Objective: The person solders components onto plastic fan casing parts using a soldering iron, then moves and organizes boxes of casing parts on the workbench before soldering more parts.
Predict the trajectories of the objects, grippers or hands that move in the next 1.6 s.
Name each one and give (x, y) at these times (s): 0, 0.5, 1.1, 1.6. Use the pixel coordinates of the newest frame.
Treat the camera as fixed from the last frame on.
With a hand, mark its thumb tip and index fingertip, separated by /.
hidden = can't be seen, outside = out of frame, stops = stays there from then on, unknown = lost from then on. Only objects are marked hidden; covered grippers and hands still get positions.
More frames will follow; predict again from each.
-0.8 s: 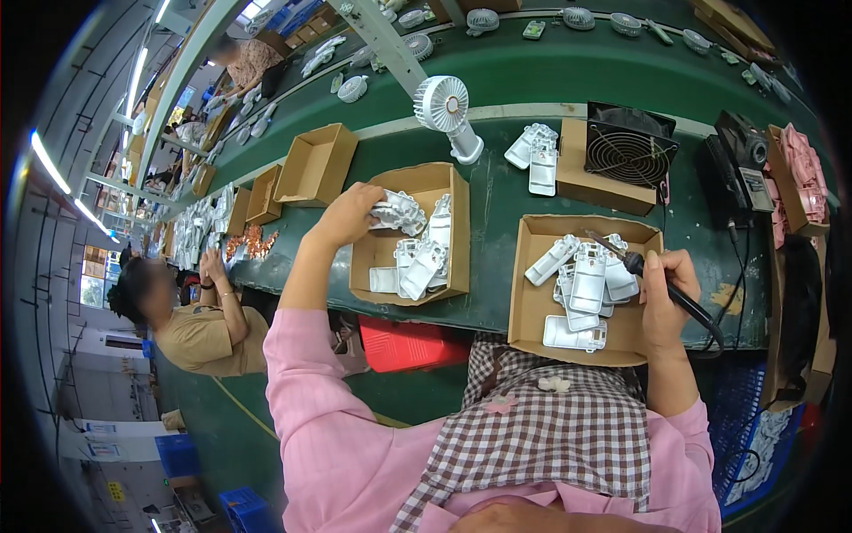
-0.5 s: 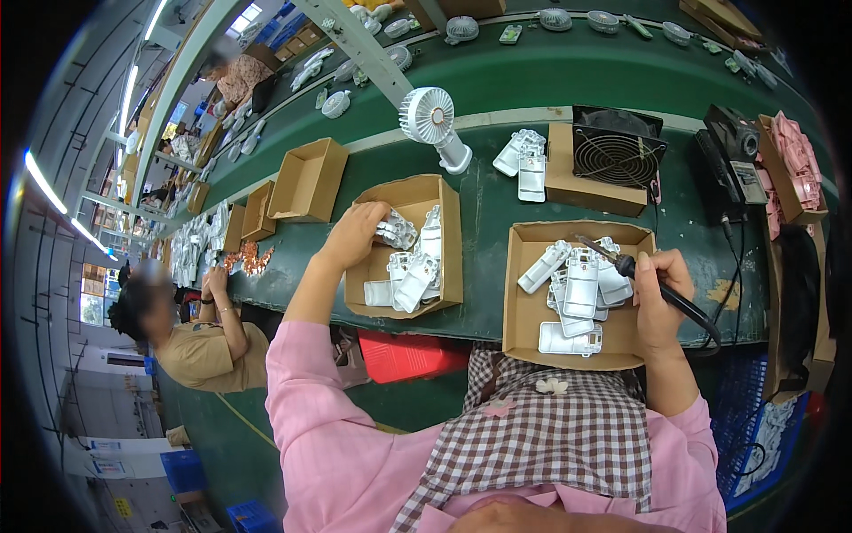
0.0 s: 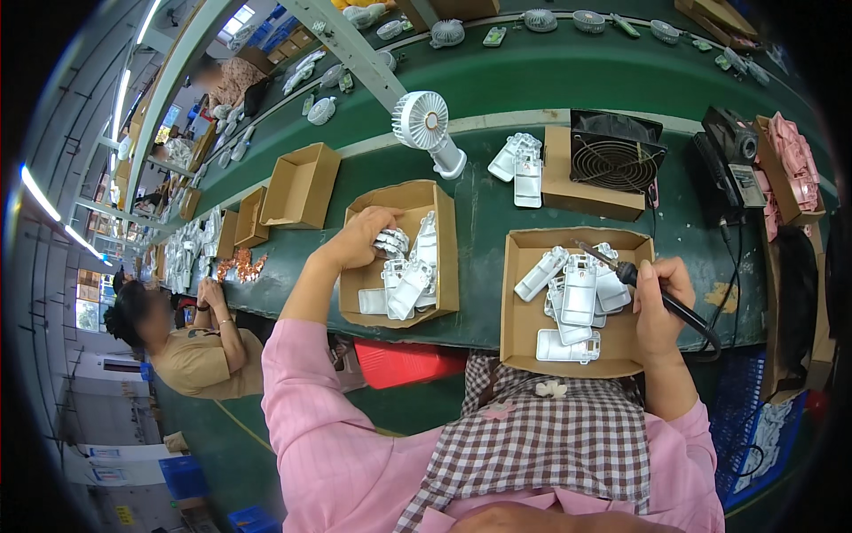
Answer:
stack of white plastic casing parts: (390, 243) (379, 229) (420, 297) (349, 286)
left hand: (384, 252)/(394, 228) (371, 242)/(367, 217) (425, 310)/(404, 272) (332, 298)/(361, 257)

